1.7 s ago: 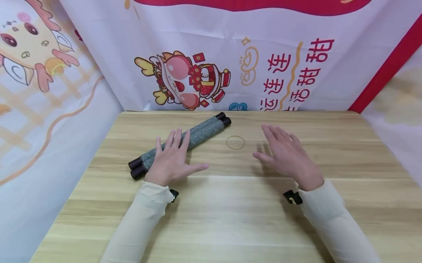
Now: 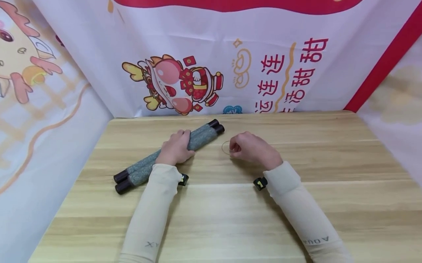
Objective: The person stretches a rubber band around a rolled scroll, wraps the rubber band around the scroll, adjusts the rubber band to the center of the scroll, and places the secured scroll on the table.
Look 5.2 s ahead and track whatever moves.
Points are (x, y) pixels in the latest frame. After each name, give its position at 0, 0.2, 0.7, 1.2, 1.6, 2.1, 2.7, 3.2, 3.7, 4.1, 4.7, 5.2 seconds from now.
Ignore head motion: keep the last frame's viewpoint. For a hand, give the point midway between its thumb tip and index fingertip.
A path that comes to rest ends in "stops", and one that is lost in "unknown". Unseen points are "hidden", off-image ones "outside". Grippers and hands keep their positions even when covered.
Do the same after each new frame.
rolled green scroll with dark ends: (171, 155) (166, 160) (162, 159) (159, 160) (162, 164) (167, 164) (174, 165) (174, 165) (173, 163) (169, 161) stops
thin yellow rubber band: (228, 148) (228, 148) (228, 148) (227, 148) (234, 141) (238, 138) (239, 139) (239, 143) (233, 139) (228, 135) (225, 133) (223, 133)
left hand: (190, 141) (190, 144) (194, 141) (193, 142) (201, 145) (207, 150) (214, 156) (215, 157) (213, 153) (208, 148) (205, 144) (205, 144)
right hand: (228, 154) (228, 154) (231, 156) (231, 150) (234, 140) (238, 137) (240, 136) (236, 140) (233, 142) (231, 144) (229, 144) (227, 144)

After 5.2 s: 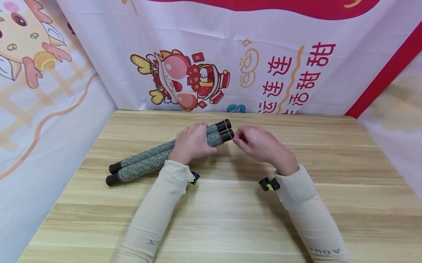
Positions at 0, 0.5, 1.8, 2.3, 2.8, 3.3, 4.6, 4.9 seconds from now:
rolled green scroll with dark ends: (171, 153) (173, 155) (190, 166) (187, 164) (182, 160) (182, 161) (177, 157) (177, 156)
thin yellow rubber band: (229, 131) (230, 132) (237, 144) (235, 142) (233, 140) (233, 140) (223, 132) (222, 132)
left hand: (209, 141) (212, 145) (233, 160) (229, 155) (222, 150) (222, 149) (216, 139) (215, 137)
right hand: (231, 141) (232, 136) (234, 142) (235, 144) (234, 148) (234, 146) (223, 144) (224, 145)

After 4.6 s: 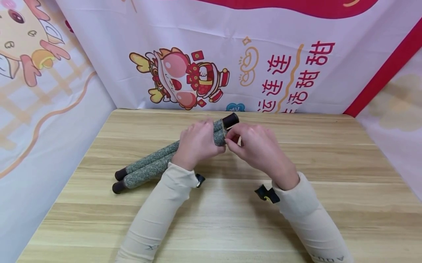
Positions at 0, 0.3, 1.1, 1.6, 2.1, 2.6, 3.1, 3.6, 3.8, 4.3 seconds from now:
rolled green scroll with dark ends: (177, 156) (177, 155) (181, 156) (191, 165) (189, 165) (179, 158) (173, 155) (157, 151) (149, 150) (139, 156)
thin yellow rubber band: (224, 131) (223, 131) hidden hidden hidden (224, 146) (218, 139) (201, 139) (192, 144) (188, 137)
left hand: (216, 138) (215, 136) (218, 140) (232, 155) (232, 153) (221, 141) (213, 135) (194, 124) (184, 121) (176, 119)
right hand: (223, 142) (224, 144) (222, 141) (235, 138) (230, 140) (227, 153) (220, 155) (209, 164) (205, 179) (204, 169)

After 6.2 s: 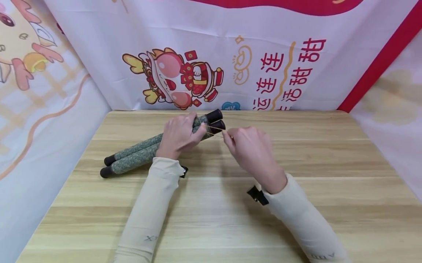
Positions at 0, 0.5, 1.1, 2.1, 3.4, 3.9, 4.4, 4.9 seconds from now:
rolled green scroll with dark ends: (163, 145) (167, 148) (185, 146) (183, 146) (193, 141) stops
thin yellow rubber band: (214, 126) (216, 130) (220, 147) (225, 137) (219, 134) (218, 135) (215, 138) (215, 137)
left hand: (197, 123) (201, 129) (213, 139) (229, 136) stops
right hand: (224, 142) (218, 128) (221, 136) (226, 123) (238, 118) (239, 117) (238, 117) (236, 118)

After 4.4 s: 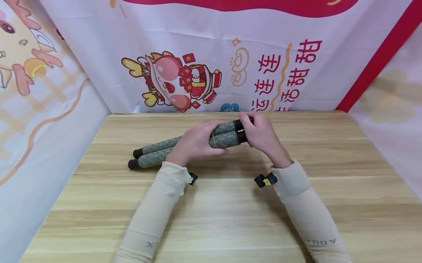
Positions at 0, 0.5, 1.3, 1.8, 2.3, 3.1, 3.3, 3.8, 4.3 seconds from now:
rolled green scroll with dark ends: (191, 144) (189, 145) (198, 142) (202, 141) stops
right hand: (235, 118) (233, 119) (242, 115) (247, 115) stops

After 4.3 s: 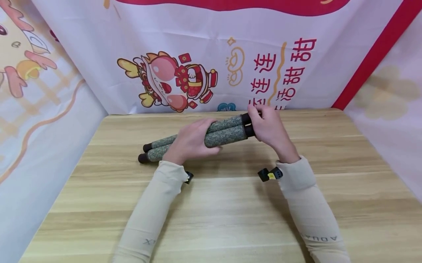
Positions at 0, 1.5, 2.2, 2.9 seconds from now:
left hand: (215, 135) (210, 136) (206, 136) (208, 141)
right hand: (246, 114) (246, 113) (250, 112) (251, 121)

